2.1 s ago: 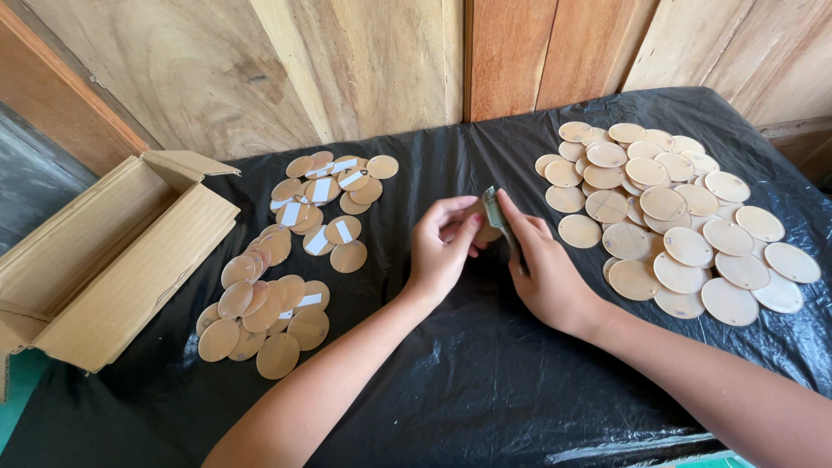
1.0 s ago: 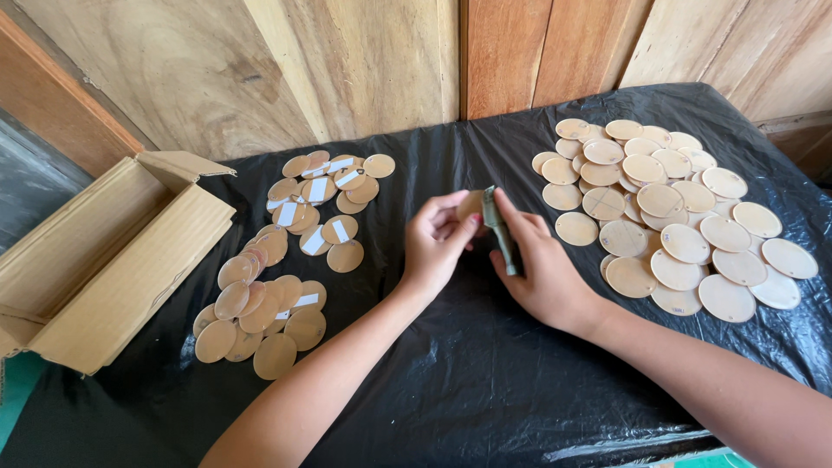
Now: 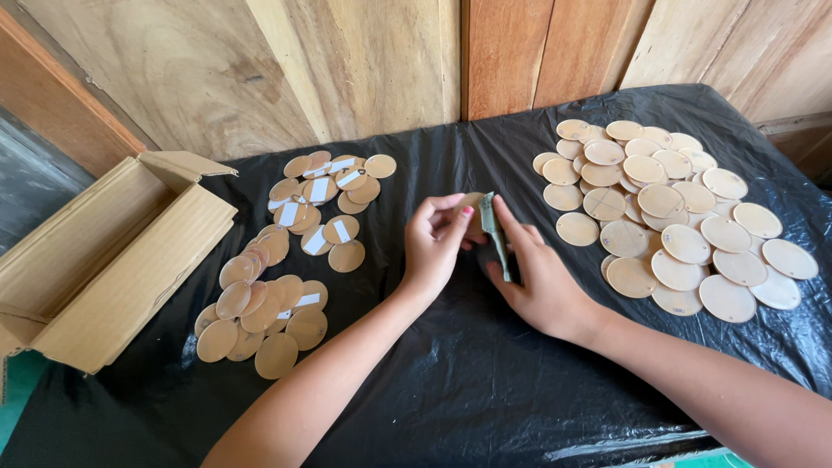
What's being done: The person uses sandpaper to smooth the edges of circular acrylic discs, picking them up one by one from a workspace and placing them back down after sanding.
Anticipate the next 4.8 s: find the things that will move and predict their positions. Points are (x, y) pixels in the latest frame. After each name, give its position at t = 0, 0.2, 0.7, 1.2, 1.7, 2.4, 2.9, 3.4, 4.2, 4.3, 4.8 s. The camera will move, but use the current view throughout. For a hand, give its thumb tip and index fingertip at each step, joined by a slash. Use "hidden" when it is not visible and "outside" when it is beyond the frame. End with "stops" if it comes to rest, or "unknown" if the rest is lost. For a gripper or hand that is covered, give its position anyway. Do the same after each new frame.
round tan acrylic disc: (474, 213) (496, 233) (493, 235) (473, 209) (473, 215) (465, 205) (465, 206) (462, 208) (489, 228) (482, 224) (487, 230)
left hand: (468, 209)/(462, 197) (493, 220)/(488, 206) (490, 223)/(484, 211) (469, 211)/(460, 197) (462, 207)/(460, 204) (460, 206)/(450, 193) (460, 205)/(452, 191) (457, 207)/(452, 192) (485, 220)/(482, 201) stops
right hand: (491, 271)/(496, 197) (502, 255)/(500, 189) (485, 259)/(498, 191) (491, 257)/(496, 191) (502, 268)/(492, 193) (483, 271)/(487, 197) (508, 269)/(490, 198) (512, 276)/(490, 202) (517, 255)/(496, 182) stops

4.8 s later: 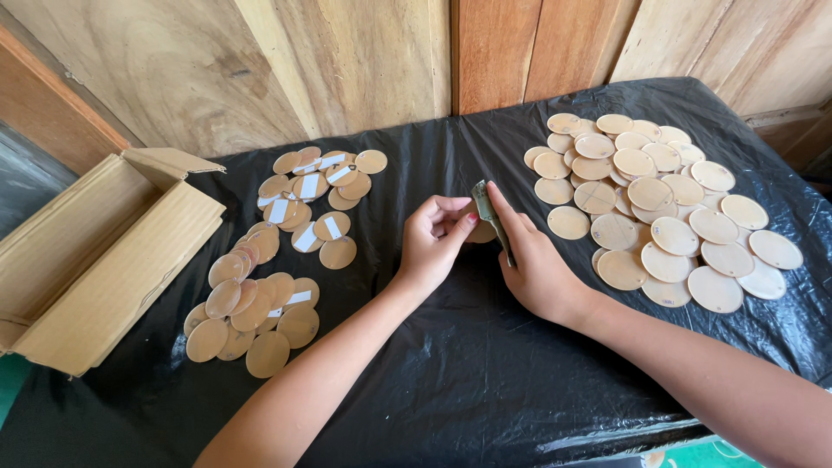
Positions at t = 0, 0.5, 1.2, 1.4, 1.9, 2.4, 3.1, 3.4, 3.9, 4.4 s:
folded dark sandpaper: (490, 214) (492, 214) (479, 234) (485, 228) (479, 235) (480, 233) (492, 211) (468, 240) (453, 216) (467, 215)
round tan acrylic disc: (478, 225) (486, 233) (452, 201) (465, 210) (456, 205) (457, 209) (475, 230) (432, 179) (621, 199) (580, 203)
left hand: (476, 211)/(468, 198) (486, 218)/(478, 203) (442, 197)/(436, 188) (458, 204)/(452, 192) (449, 198)/(444, 193) (452, 203)/(446, 195) (476, 215)/(470, 203) (426, 172)/(418, 167) (629, 188)/(636, 182) (585, 183)/(594, 189)
right hand: (507, 252)/(489, 178) (509, 253)/(490, 177) (505, 280)/(478, 198) (508, 276)/(488, 194) (505, 282)/(481, 198) (506, 277)/(486, 197) (507, 254)/(503, 175) (494, 280)/(472, 202) (479, 248)/(470, 211) (498, 247)/(492, 209)

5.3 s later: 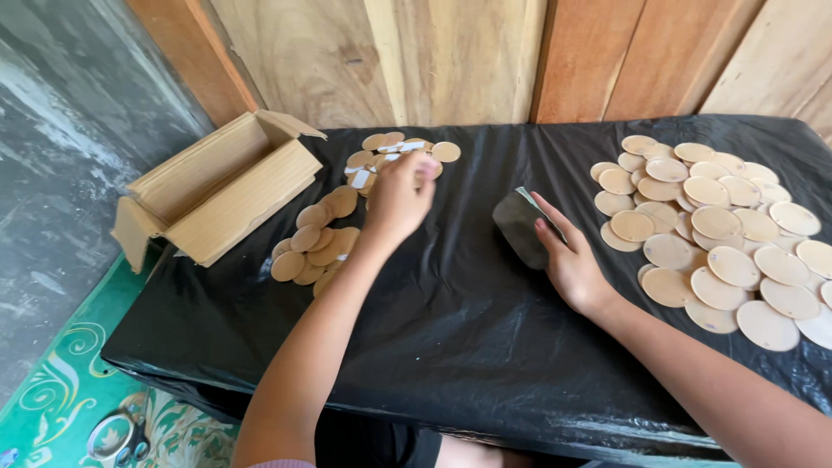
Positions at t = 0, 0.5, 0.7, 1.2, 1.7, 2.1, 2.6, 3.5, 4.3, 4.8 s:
folded dark sandpaper: (523, 227) (538, 223) (537, 224) (550, 215) (524, 216) (531, 214) (531, 218) (533, 221) (522, 231) (521, 231)
round tan acrylic disc with white label: (403, 200) (404, 199) (421, 190) (470, 165) (505, 206) (529, 229) (525, 226) (528, 234) (509, 216) (506, 214)
left hand: (430, 178)/(436, 167) (413, 204)/(407, 185) (400, 179)/(397, 186) (441, 160)/(459, 162) (499, 205)/(491, 189) (523, 224)/(519, 213) (521, 219)/(523, 212) (526, 230)/(530, 221) (500, 209)/(505, 205) (498, 207)/(503, 204)
right hand: (531, 224)/(527, 193) (556, 212)/(551, 200) (555, 215)/(551, 204) (568, 208)/(569, 180) (531, 235)/(515, 190) (541, 240)/(527, 189) (539, 247)/(532, 184) (543, 256)/(533, 188) (542, 267)/(525, 199) (541, 274)/(523, 199)

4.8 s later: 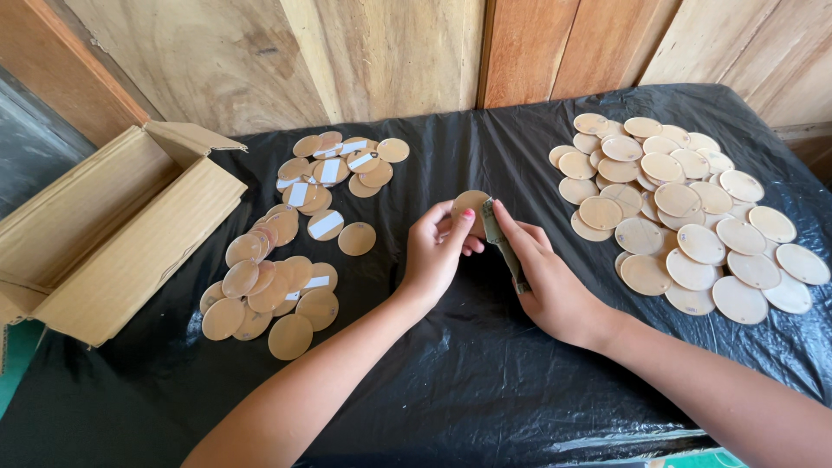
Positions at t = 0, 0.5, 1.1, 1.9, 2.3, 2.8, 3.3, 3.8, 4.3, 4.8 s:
folded dark sandpaper: (501, 238) (499, 242) (508, 230) (507, 227) (514, 224) (512, 226) (511, 226) (508, 233) (503, 240) (498, 246)
round tan acrylic disc with white label: (473, 213) (468, 210) (487, 222) (491, 225) (507, 239) (499, 232) (497, 233) (488, 222) (478, 218) (468, 213)
left hand: (468, 211)/(471, 204) (464, 210)/(467, 204) (487, 218)/(489, 208) (492, 223)/(492, 211) (509, 240)/(511, 226) (502, 232)/(502, 216) (500, 233)/(498, 216) (488, 220)/(490, 208) (478, 218)/(477, 205) (463, 212)/(466, 204)
right hand: (528, 281)/(498, 203) (524, 286)/(497, 207) (527, 275)/(511, 195) (526, 270)/(514, 193) (530, 267)/(514, 189) (529, 269)/(516, 190) (527, 271)/(515, 193) (526, 282)/(514, 198) (521, 288)/(505, 202) (522, 289)/(498, 207)

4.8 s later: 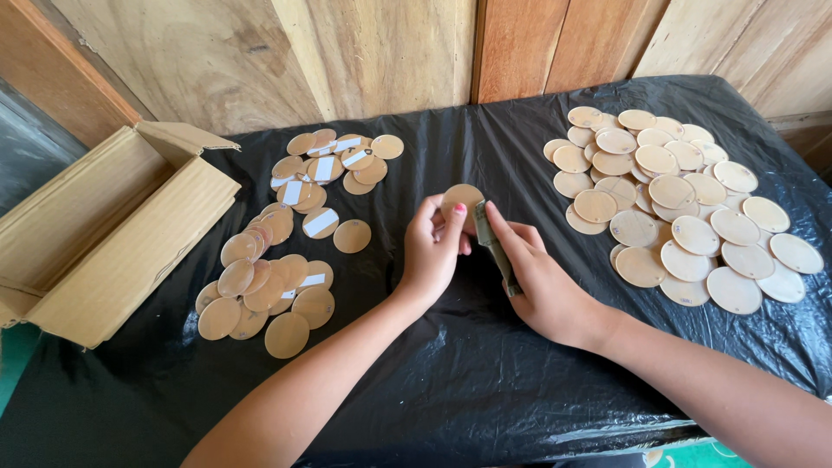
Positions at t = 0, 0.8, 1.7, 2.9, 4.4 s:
folded dark sandpaper: (493, 241) (505, 224) (504, 229) (509, 222) (494, 243)
round tan acrylic disc with white label: (463, 208) (489, 224) (485, 220) (499, 236) (467, 210)
left hand: (457, 207)/(461, 199) (489, 223)/(492, 212) (484, 219)/(489, 210) (501, 234)/(505, 223) (461, 206)/(465, 199)
right hand: (516, 283)/(491, 201) (524, 269)/(512, 189) (522, 277)/(511, 191) (527, 266)/(513, 187) (522, 298)/(498, 203)

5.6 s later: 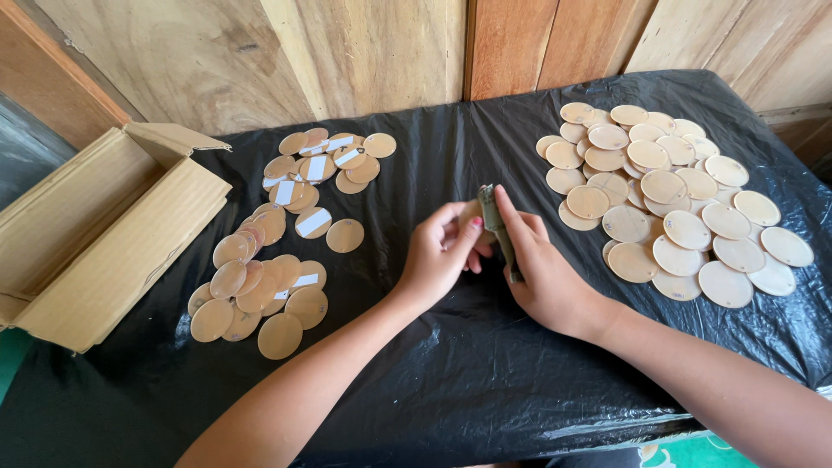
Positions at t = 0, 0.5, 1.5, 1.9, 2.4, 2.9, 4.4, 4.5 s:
round tan acrylic disc with white label: (480, 222) (480, 224) (460, 209) (466, 210) (484, 226) (490, 235) (483, 245) (470, 236)
left hand: (478, 220)/(483, 209) (478, 221)/(482, 210) (453, 206)/(459, 198) (461, 207)/(465, 198) (484, 223)/(487, 210) (491, 231)/(495, 221) (484, 239)/(488, 232) (464, 217)/(469, 211)
right hand: (514, 270)/(503, 186) (514, 269)/(499, 185) (510, 280)/(484, 195) (516, 271)/(489, 189) (517, 261)/(494, 182) (516, 262)/(494, 183) (508, 259)/(507, 184) (511, 264)/(509, 183)

